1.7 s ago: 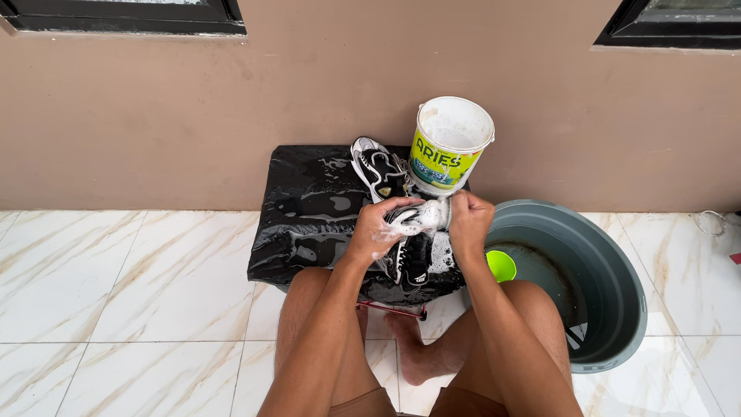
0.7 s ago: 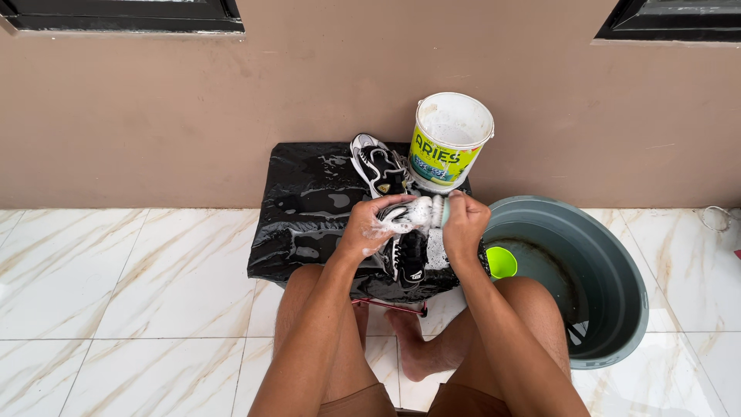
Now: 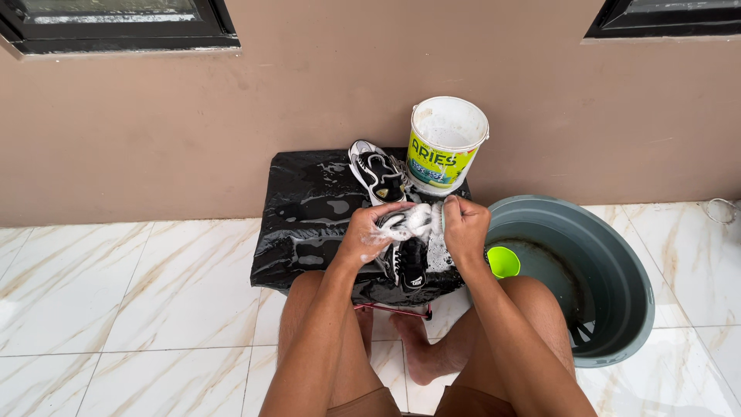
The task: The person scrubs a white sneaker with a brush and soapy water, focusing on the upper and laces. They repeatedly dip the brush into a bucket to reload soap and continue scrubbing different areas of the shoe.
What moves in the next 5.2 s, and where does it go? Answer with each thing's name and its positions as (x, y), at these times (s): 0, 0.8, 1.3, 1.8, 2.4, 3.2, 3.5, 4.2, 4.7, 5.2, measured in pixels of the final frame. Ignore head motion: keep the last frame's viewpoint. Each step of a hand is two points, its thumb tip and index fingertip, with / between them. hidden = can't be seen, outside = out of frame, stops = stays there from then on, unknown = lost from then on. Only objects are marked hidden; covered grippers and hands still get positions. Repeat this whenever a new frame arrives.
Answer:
black and white sneaker: (408, 244) (403, 244) (406, 253) (405, 241) (406, 237) (407, 235) (407, 234) (407, 243) (416, 232) (410, 231)
pale teal scrub brush: (440, 217) (431, 222) (428, 213) (440, 221) (435, 203) (441, 218) (435, 215) (418, 214) (457, 211) (434, 210)
left hand: (417, 235)/(416, 205) (413, 234)/(409, 207) (417, 240)/(417, 212) (417, 229)/(409, 200) (416, 257)/(411, 196) (412, 226)/(403, 192) (418, 230)/(410, 204) (425, 228)/(413, 201) (417, 223)/(405, 201) (415, 227)/(406, 204)
right hand: (452, 201)/(457, 228) (437, 206)/(436, 224) (436, 189)/(440, 224) (451, 200)/(438, 216) (432, 204)/(432, 211) (437, 203)/(445, 213) (416, 211)/(436, 205) (392, 206)/(401, 199) (444, 201)/(451, 198) (412, 203)/(418, 196)

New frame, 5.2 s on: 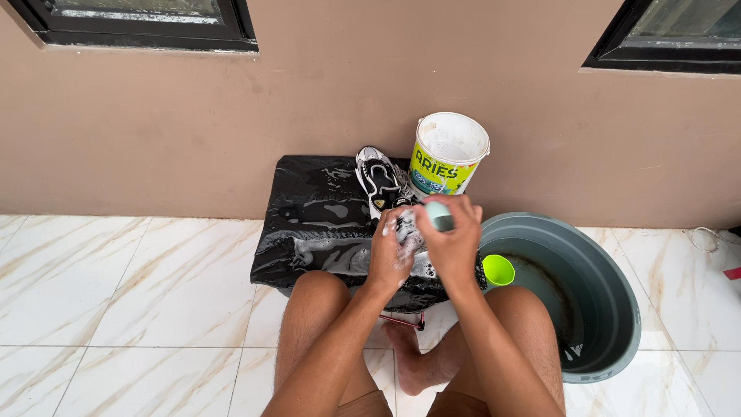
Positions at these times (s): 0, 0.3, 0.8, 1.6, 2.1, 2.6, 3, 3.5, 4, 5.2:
black and white sneaker: (412, 236) (423, 238) (417, 239) (423, 237) (407, 245) (413, 239) (418, 236) (407, 237) (406, 237) (395, 241)
pale teal scrub brush: (438, 215) (457, 215) (449, 221) (461, 222) (422, 227) (446, 222) (458, 227) (441, 221) (436, 223) (426, 234)
left hand: (417, 232)/(410, 209) (426, 237)/(422, 213) (420, 239)/(416, 214) (419, 234)/(415, 211) (421, 238)/(415, 214) (415, 236)/(413, 214) (407, 230)/(404, 209) (404, 231)/(404, 211) (401, 230)/(403, 212) (379, 211)/(375, 217)
right hand: (417, 208)/(423, 202) (441, 206)/(447, 200) (427, 210)/(436, 206) (449, 212)/(453, 210) (394, 224)/(407, 210) (432, 211)/(442, 206) (450, 215)/(453, 215) (428, 212)/(433, 205) (419, 212)/(427, 206) (421, 225)/(425, 225)

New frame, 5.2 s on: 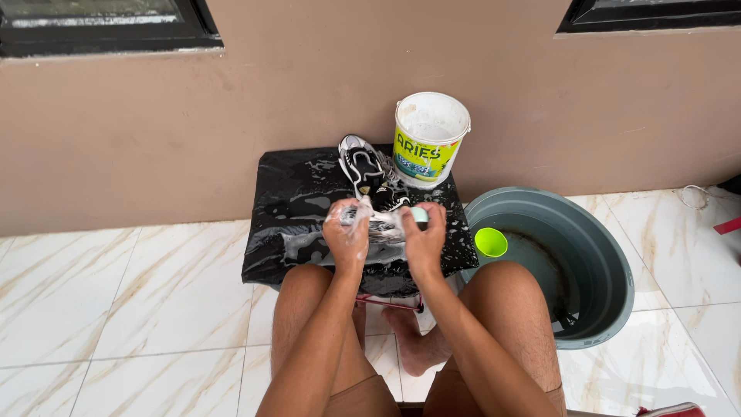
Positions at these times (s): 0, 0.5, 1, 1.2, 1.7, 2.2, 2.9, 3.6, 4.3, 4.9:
black and white sneaker: (382, 227) (374, 230) (370, 229) (370, 227) (370, 230) (363, 231) (371, 227) (367, 228) stops
pale teal scrub brush: (413, 217) (416, 229) (410, 226) (406, 223) (414, 228) (379, 236) (396, 227) (396, 230) (391, 226) (387, 223)
left hand: (364, 198)/(360, 204) (336, 204)/(337, 209) (329, 205)/(330, 210) (331, 202)/(332, 209) (327, 200)/(326, 209) (331, 203)/(332, 212) (332, 203)/(335, 212) stops
right hand: (407, 208)/(411, 208) (409, 221)/(416, 222) (402, 219)/(409, 221) (397, 216)/(403, 218) (404, 223)/(417, 223) (365, 234)/(369, 236) (391, 218)/(394, 225) (392, 223)/(392, 230) (381, 219)/(395, 236) (378, 212)/(383, 231)

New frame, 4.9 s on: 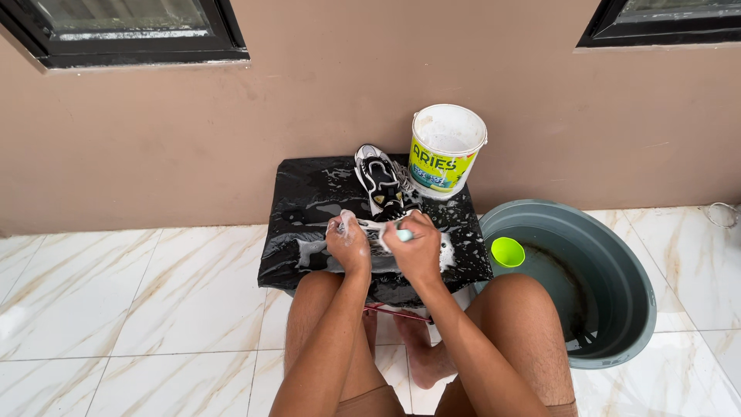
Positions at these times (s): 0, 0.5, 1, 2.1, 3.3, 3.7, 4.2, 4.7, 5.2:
black and white sneaker: (376, 237) (381, 236) (386, 235) (381, 240) (395, 238) (418, 247) (422, 242) (423, 231) (410, 223)
pale teal scrub brush: (398, 235) (411, 235) (433, 237) (413, 235) (442, 229) (464, 126) (463, 117) (461, 109) (437, 198)
left hand: (344, 214)/(352, 220) (339, 211)/(344, 219) (340, 212)/(344, 219) (342, 216)/(347, 226) (346, 209)/(356, 223) (421, 240)/(405, 221) (429, 283)/(388, 205) (428, 261)/(392, 204) (414, 250)/(412, 188)
right hand: (390, 224)/(394, 243) (408, 226)/(415, 245) (432, 227)/(434, 243) (408, 225)/(409, 241) (451, 213)/(446, 228) (466, 117)/(467, 123) (444, 145)/(464, 130) (453, 101)/(462, 104) (429, 185)/(443, 202)

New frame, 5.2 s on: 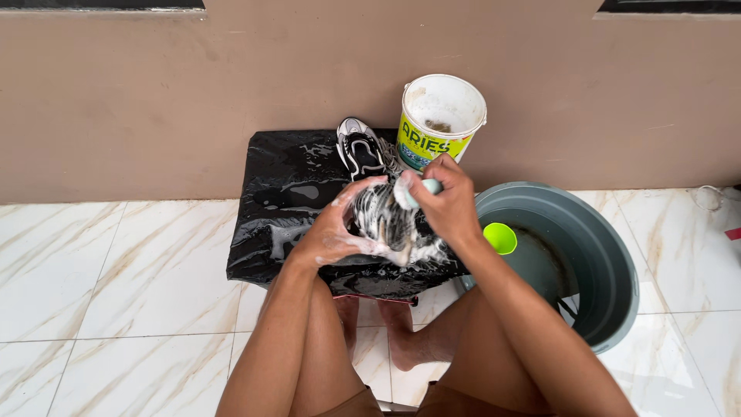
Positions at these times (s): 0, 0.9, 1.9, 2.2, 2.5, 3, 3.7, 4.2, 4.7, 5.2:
pale teal scrub brush: (417, 189) (412, 194) (379, 240) (408, 189) (373, 246) (420, 185) (410, 192) (383, 225) (403, 201) (365, 257)
left hand: (389, 251)/(388, 179) (365, 181)/(388, 178) (360, 182)/(381, 178) (366, 179)/(386, 176) (360, 177)/(389, 174) (369, 176)/(391, 176) (366, 177)/(388, 176) (359, 181)/(377, 180) (363, 182)/(383, 178) (357, 183)/(383, 178)
right hand: (407, 174)/(424, 193) (397, 188)/(420, 192) (362, 243)/(378, 240) (395, 186)/(415, 190) (361, 253)/(374, 252) (418, 165)/(425, 179) (410, 181)/(419, 194) (368, 224)/(385, 231) (399, 188)/(411, 201) (359, 260)/(364, 267)

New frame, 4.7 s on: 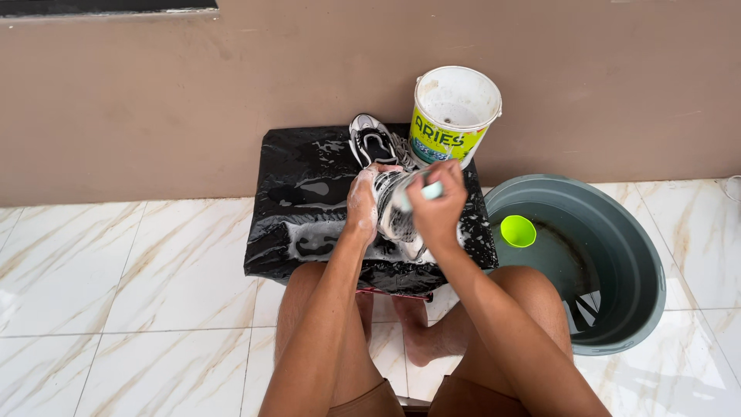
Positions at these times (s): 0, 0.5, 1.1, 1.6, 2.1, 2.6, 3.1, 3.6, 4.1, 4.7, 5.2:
black and white sneaker: (397, 213) (400, 201) (397, 202) (407, 210) (404, 213) (403, 200) (407, 214) (405, 213) (399, 200) (415, 222) (416, 220)
pale teal scrub brush: (419, 191) (379, 249) (404, 206) (439, 191) (423, 194) (409, 218) (424, 202) (428, 195) (403, 224) (427, 195) (420, 194)
left hand: (378, 170)/(398, 167) (371, 171)/(398, 167) (384, 172)/(408, 170) (383, 170)/(403, 166) (386, 169)/(406, 165) (391, 175)/(416, 175) (392, 179)/(412, 174) (386, 172)/(410, 166) (391, 175)/(418, 169) (406, 183)/(432, 179) (416, 184)/(442, 178)
right hand: (416, 178)/(428, 191) (373, 251)/(377, 258) (406, 193)/(405, 213) (452, 170)/(451, 185) (437, 175)/(424, 187) (413, 201)/(416, 219) (434, 189)/(425, 208) (441, 177)/(440, 193) (410, 208)/(406, 230) (441, 171)/(441, 192) (433, 171)/(432, 195)

